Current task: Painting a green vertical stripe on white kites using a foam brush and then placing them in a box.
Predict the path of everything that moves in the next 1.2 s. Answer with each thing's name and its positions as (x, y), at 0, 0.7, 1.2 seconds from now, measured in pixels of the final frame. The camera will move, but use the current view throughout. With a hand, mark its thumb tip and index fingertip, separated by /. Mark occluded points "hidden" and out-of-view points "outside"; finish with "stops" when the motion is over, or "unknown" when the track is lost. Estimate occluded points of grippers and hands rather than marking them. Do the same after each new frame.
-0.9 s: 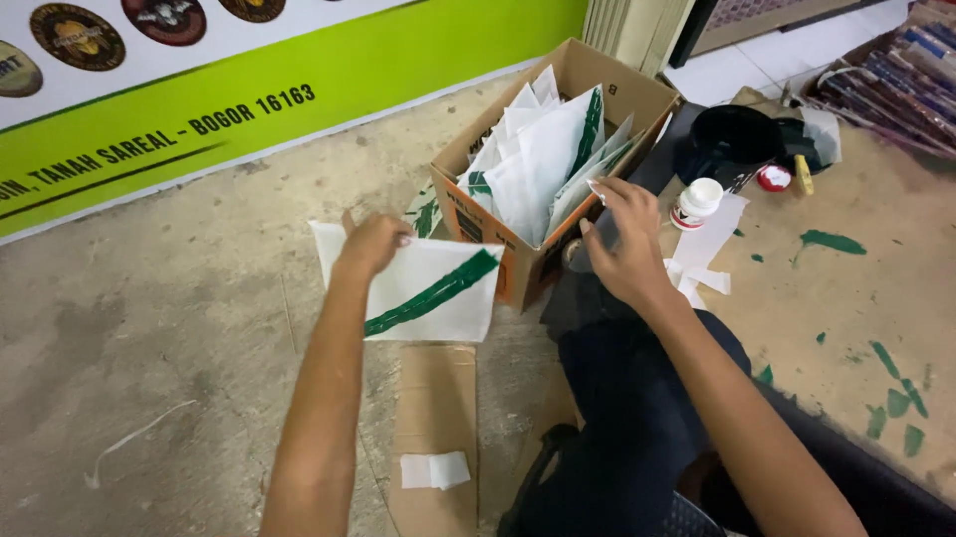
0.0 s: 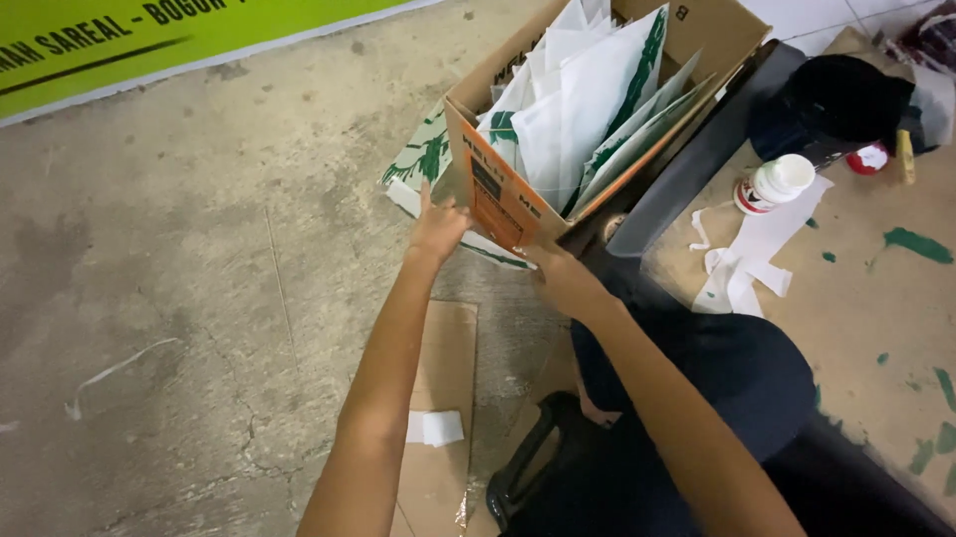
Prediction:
white kite with green stripe: (460, 234) (460, 209) (485, 220)
left hand: (455, 227)/(467, 227) (491, 211)/(497, 197) (506, 162)/(505, 147)
right hand: (531, 272)/(513, 250) (535, 277)/(527, 249) (574, 249)/(572, 243)

